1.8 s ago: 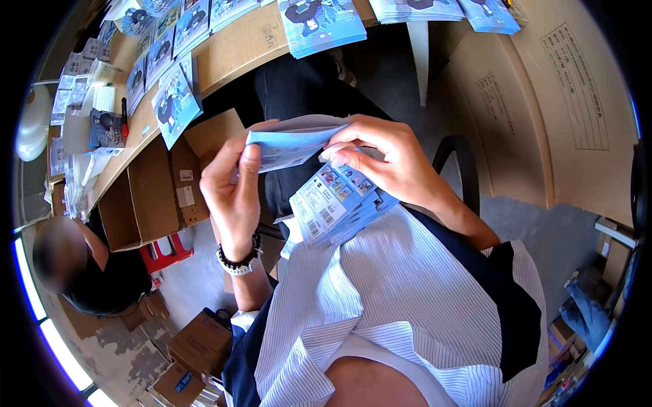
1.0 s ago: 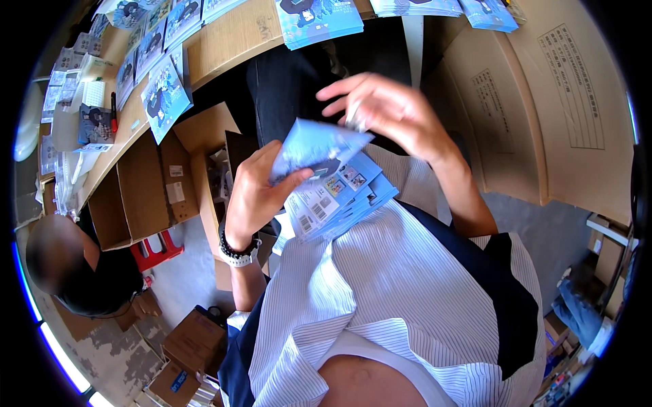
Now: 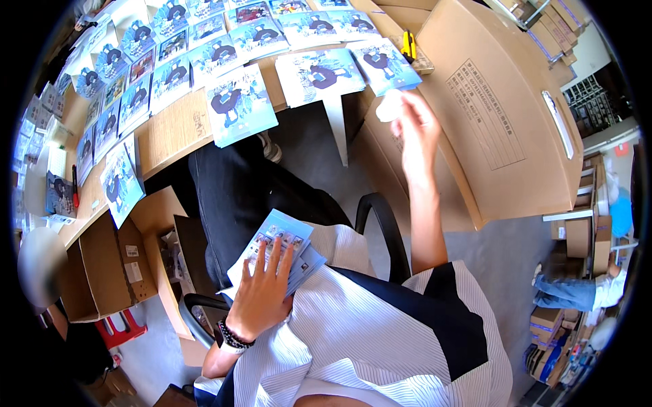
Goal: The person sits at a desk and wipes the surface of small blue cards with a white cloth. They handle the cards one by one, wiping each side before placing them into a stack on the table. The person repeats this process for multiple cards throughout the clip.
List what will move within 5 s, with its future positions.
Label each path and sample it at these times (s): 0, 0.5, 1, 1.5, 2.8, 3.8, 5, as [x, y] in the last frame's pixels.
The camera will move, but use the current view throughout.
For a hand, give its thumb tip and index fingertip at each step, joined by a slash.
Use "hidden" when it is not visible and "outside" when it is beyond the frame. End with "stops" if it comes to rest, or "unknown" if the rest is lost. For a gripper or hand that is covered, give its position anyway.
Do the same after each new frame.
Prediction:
white cloth: [389, 107] [422, 63] [416, 62] stops
stack of blue cards: [277, 254] [271, 254] [218, 227] [221, 241] [188, 174] [182, 145] [182, 145]
stack of blue cards: [122, 182] [122, 182] [122, 182] [122, 182] [122, 182] [154, 226] [238, 239]
left hand: [286, 295]/[289, 248] [288, 287]/[293, 247] [226, 255]/[215, 232] [231, 257]/[201, 231] [166, 209]/[159, 195] [174, 247]/[171, 227] [251, 247]/[245, 233]
right hand: [400, 103]/[395, 94] [426, 60]/[425, 57] [427, 61]/[426, 53] [241, 251]/[226, 211] [211, 179]/[209, 176] [172, 247]/[172, 213] [258, 250]/[251, 216]

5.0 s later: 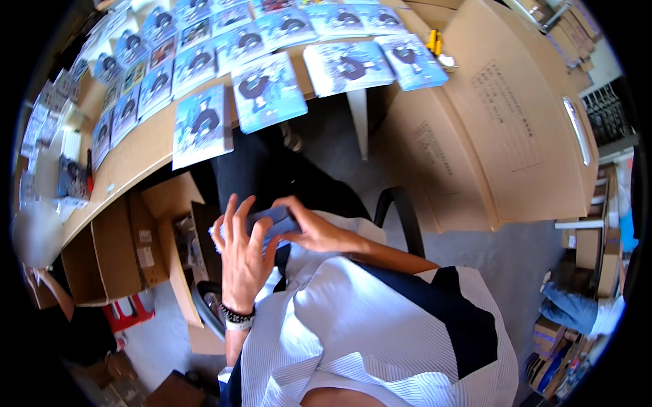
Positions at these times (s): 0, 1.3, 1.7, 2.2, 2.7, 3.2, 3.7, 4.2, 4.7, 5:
white cloth: [446, 61] [296, 213] [285, 217] [281, 217] [298, 229] [299, 211] [289, 217] [289, 223] [307, 228] [309, 228]
stack of blue cards: [260, 228] [244, 235] [242, 238] [242, 240] [238, 237] [245, 241] [244, 244] [246, 246] [253, 239] [255, 237]
left hand: [272, 236]/[267, 222] [283, 233]/[274, 231] [278, 232]/[270, 230] [278, 232]/[270, 232] [220, 224]/[225, 227] [272, 230]/[262, 230] [279, 234]/[270, 233] [276, 233]/[269, 234] [253, 221]/[251, 222] [250, 223]/[250, 225]
right hand: [278, 239]/[273, 205] [303, 215]/[293, 203] [294, 217]/[281, 207] [287, 218]/[277, 208] [303, 231]/[295, 226] [304, 219]/[290, 203] [290, 223]/[283, 210] [291, 227]/[285, 218] [309, 232]/[306, 223] [310, 232]/[308, 224]

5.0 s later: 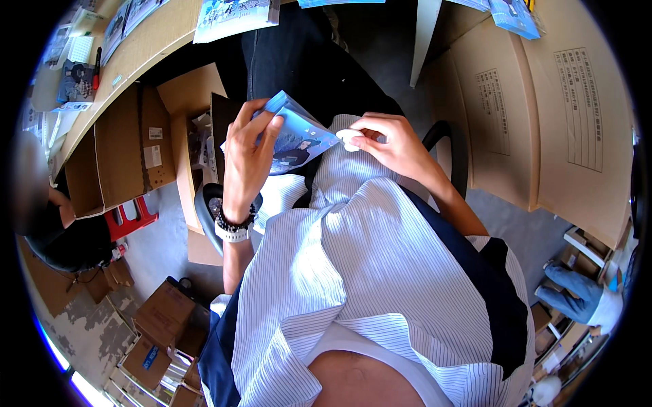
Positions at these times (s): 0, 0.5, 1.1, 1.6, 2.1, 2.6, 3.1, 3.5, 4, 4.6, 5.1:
white cloth: [349, 138] [343, 133] [342, 134] [338, 112] [349, 131] [344, 126] [388, 121] [363, 122] [340, 155] [352, 100] [357, 137]
stack of blue cards: [288, 134] [289, 140] [285, 134] [272, 110] stops
blue card: hidden [306, 145] [318, 182] [318, 182] [318, 182] [318, 182] [318, 182] hidden hidden hidden hidden
blue card: hidden hidden hidden [296, 126] [306, 139] [315, 157] [275, 145] [315, 176] stops
blue card: hidden hidden hidden hidden hidden hidden hidden hidden [290, 95] [321, 132] [260, 118]
left hand: [281, 119]/[280, 122] [290, 130]/[296, 130] [292, 128]/[285, 109] [300, 95]/[293, 78] [320, 123]/[313, 120] [327, 145]/[321, 139] [269, 149]/[262, 134] [304, 118]/[291, 87] [275, 91]/[271, 81] [316, 134]/[314, 119] [219, 92]/[221, 93]
right hand: [351, 143]/[349, 134] [346, 133]/[336, 125] [345, 135]/[339, 134] [338, 110]/[336, 107] [351, 131]/[343, 122] [346, 135]/[343, 117] [388, 122]/[388, 112] [364, 126]/[364, 115] [342, 160]/[337, 149] [354, 109]/[349, 92] [361, 142]/[358, 130]

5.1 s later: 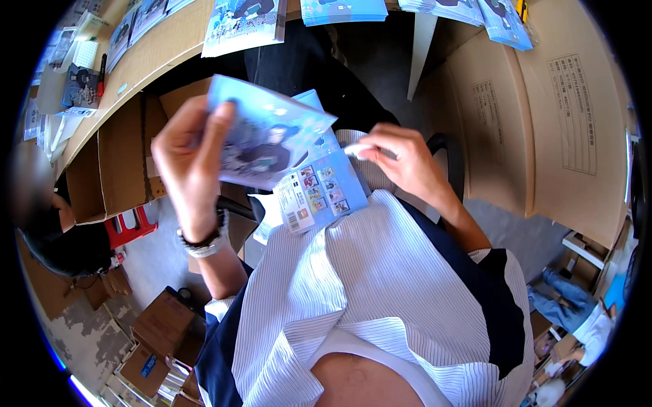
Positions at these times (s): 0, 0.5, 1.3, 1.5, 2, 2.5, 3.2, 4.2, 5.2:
white cloth: [358, 151] [381, 131] [372, 115] [370, 97] [353, 113] [386, 117] [361, 149] [389, 120] [372, 90]
blue card: [267, 132] [328, 190] [329, 179] [329, 179] [329, 179] hidden hidden hidden hidden
blue card: hidden hidden [285, 96] [328, 124] [325, 143] [332, 171] [322, 179] [322, 179] hidden
blue card: hidden hidden hidden hidden hidden hidden [294, 109] [292, 136] [333, 177]
left hand: [229, 106]/[230, 107] [324, 171]/[332, 179] [274, 94]/[268, 81] [314, 127]/[314, 113] [316, 133]/[315, 122] [334, 184]/[331, 171] [284, 103]/[277, 90] [282, 143]/[277, 129] [319, 120]/[308, 109]
right hand: [361, 155]/[359, 144] [383, 132]/[384, 122] [373, 118]/[371, 107] [370, 102]/[368, 84] [358, 120]/[355, 102] [386, 121]/[384, 109] [363, 146]/[360, 140] [389, 121]/[389, 113] [372, 95]/[372, 77]

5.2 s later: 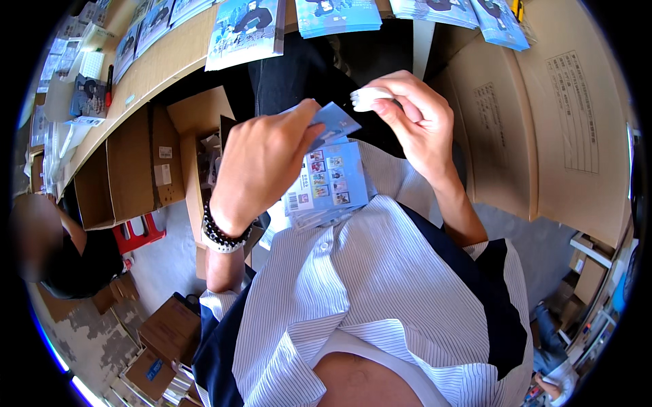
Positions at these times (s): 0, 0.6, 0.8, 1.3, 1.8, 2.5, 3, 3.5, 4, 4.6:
white cloth: [368, 99] [364, 139] [364, 145] [375, 122] [365, 124] [354, 108] [372, 153] [380, 126] [355, 164] [354, 115]
blue card: [326, 124] [305, 144] [301, 158] [325, 194] [327, 187] [327, 187] [327, 187] hidden hidden hidden
blue card: hidden hidden hidden hidden [292, 110] [336, 141] [201, 112] [328, 187] stops
blue card: hidden hidden hidden hidden [299, 141] [299, 141] [299, 141] [299, 141] [304, 109] [329, 147]
left hand: [319, 130]/[308, 120] [293, 132]/[284, 133] [294, 154]/[283, 153] [329, 169]/[317, 160] [286, 110]/[273, 91] [328, 132]/[321, 126] [154, 86]/[166, 88] [305, 132]/[297, 115] [293, 120]/[291, 110] [320, 143]/[319, 140]
right hand: [368, 104]/[367, 87] [363, 144]/[363, 130] [367, 151]/[361, 137] [379, 123]/[370, 113] [368, 125]/[361, 116] [357, 116]/[353, 99] [377, 157]/[375, 149] [381, 129]/[377, 121] [356, 165]/[353, 151] [355, 122]/[353, 107]

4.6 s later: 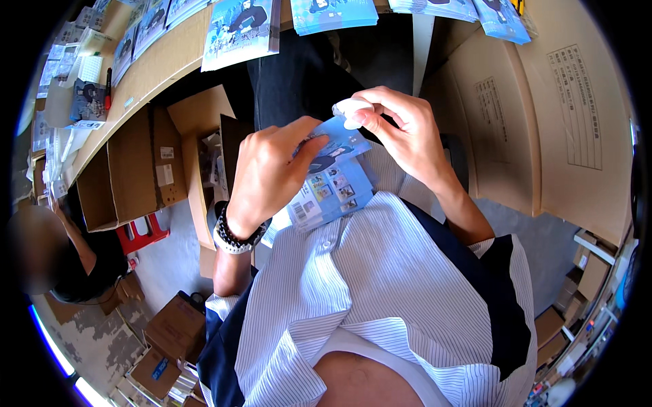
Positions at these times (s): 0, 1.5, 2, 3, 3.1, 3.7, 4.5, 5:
white cloth: [351, 112] [523, 24] [528, 22] stops
stack of blue cards: hidden [322, 170] [328, 162] [275, 131] [278, 128] [178, 86] [172, 57] [172, 57]
stack of blue cards: [334, 14] [334, 14] [334, 14] [334, 14] [334, 14] [334, 14] [346, 9] [314, 151]
left hand: [318, 141]/[317, 138] [318, 219]/[340, 169] [332, 190]/[343, 153] [280, 153]/[238, 114] [281, 151]/[239, 112] [158, 95]/[163, 86] [175, 60]/[152, 38] [303, 147]/[297, 121]
right hand: [353, 120]/[351, 104] [528, 24]/[529, 21] [540, 42]/[535, 34] [289, 145]/[286, 97] [291, 143]/[289, 97] [269, 156]/[262, 125] [372, 33]/[360, 39] [328, 142]/[336, 143]

